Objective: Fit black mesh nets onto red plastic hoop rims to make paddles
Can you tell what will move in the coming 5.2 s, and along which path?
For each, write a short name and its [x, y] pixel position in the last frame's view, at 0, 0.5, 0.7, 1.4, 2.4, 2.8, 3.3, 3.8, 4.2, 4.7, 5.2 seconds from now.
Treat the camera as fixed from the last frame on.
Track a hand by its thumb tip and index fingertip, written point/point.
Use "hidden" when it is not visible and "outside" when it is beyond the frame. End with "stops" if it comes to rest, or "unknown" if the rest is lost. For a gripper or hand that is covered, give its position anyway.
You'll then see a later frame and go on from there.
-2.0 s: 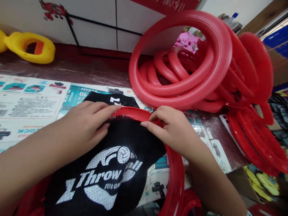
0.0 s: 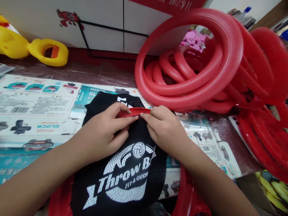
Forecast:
black mesh net with white Throw Ball logo: [122, 166] [123, 165] [123, 167] [124, 166] [123, 168] [115, 172] [114, 176] [118, 177] [120, 174] [122, 171] [115, 177]
left hand: [127, 125]/[138, 117] [128, 124]/[139, 116] [127, 125]/[135, 117] [124, 128]/[142, 119] [125, 128]/[142, 119] [113, 120]/[124, 107] [119, 123]/[125, 115] [127, 122]/[135, 117] [127, 124]/[138, 117] [126, 124]/[141, 117] [120, 123]/[130, 111]
right hand: [146, 118]/[142, 120] [146, 119]/[141, 120] [148, 124]/[140, 123] [153, 115]/[144, 112] [156, 116]/[148, 113] [144, 135]/[150, 139] [147, 137]/[149, 139] [144, 132]/[133, 132] [149, 121]/[143, 124] [150, 118]/[145, 121] [140, 136]/[138, 128]

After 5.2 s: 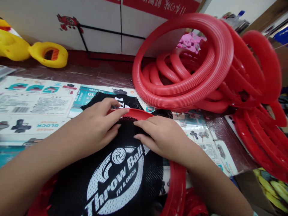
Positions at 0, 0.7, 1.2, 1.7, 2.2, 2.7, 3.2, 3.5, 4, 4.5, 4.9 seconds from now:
black mesh net with white Throw Ball logo: [112, 173] [117, 169] [118, 169] [112, 173] [122, 169] [125, 169] [124, 170] [121, 173] [122, 172] [123, 169] [122, 168]
left hand: [117, 122]/[128, 111] [122, 123]/[136, 115] [123, 122]/[138, 116] [115, 122]/[125, 108] [114, 125]/[136, 116] [115, 127]/[136, 116] [116, 126]/[135, 115] [123, 125]/[124, 115] [131, 133]/[135, 112] [129, 134]/[136, 116] [130, 134]/[137, 116]
right hand: [137, 134]/[136, 126] [150, 118]/[142, 118] [150, 117]/[142, 118] [140, 137]/[139, 133] [151, 117]/[144, 118] [150, 116]/[142, 116] [151, 120]/[143, 120] [144, 131]/[141, 130] [150, 121]/[142, 122] [147, 118]/[146, 121] [148, 117]/[144, 119]

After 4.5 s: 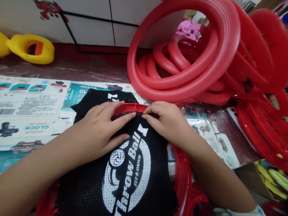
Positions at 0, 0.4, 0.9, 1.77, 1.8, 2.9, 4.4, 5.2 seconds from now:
black mesh net with white Throw Ball logo: [121, 169] [120, 169] [120, 168] [121, 169] [121, 169] [123, 170] [117, 170] [115, 172]
left hand: [127, 132]/[133, 113] [127, 132]/[134, 113] [127, 131]/[133, 112] [128, 132]/[130, 105] [128, 132]/[130, 105] [128, 131]/[134, 111] [116, 121]/[134, 113] [117, 122]/[132, 110]

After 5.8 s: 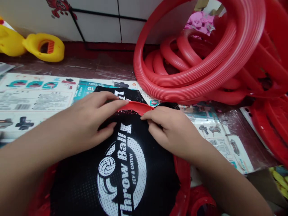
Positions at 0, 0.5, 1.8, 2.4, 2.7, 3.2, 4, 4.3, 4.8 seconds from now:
black mesh net with white Throw Ball logo: [116, 171] [120, 170] [120, 169] [118, 168] [131, 167] [131, 170] stops
left hand: [114, 119]/[130, 104] [115, 122]/[137, 112] [119, 122]/[137, 110] [114, 110]/[121, 104] [115, 117]/[119, 106] [135, 132]/[141, 109] [135, 133]/[143, 111] stops
right hand: [149, 121]/[139, 120] [154, 114]/[145, 117] [152, 116]/[145, 113] [154, 127]/[161, 136] [152, 126]/[157, 131] [153, 115]/[147, 115] [155, 108]/[148, 102] [154, 108]/[146, 104] [151, 107]/[145, 105]

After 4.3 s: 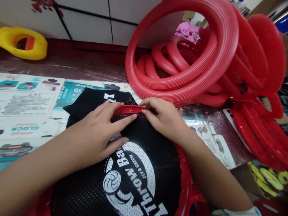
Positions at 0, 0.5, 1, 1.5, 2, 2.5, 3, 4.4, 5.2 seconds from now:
black mesh net with white Throw Ball logo: [120, 174] [120, 173] [120, 174] [114, 176] stops
left hand: [126, 134]/[136, 115] [126, 133]/[134, 114] [126, 134]/[132, 113] [117, 130]/[120, 107] [115, 131]/[134, 114] [114, 132]/[135, 116] [116, 132]/[133, 114] [111, 127]/[131, 112] [111, 128]/[133, 116]
right hand: [146, 109]/[138, 106] [143, 109]/[137, 107] [145, 112]/[139, 111] [145, 122]/[145, 124] [146, 114]/[145, 120] [146, 113]/[146, 118] [146, 114]/[146, 119] [149, 117]/[151, 123] [148, 116]/[149, 122]

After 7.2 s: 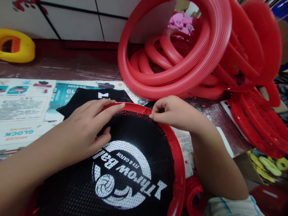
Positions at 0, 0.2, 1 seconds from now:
right hand: [155, 117]/[155, 121] [154, 117]/[153, 121] [158, 124]/[161, 126]

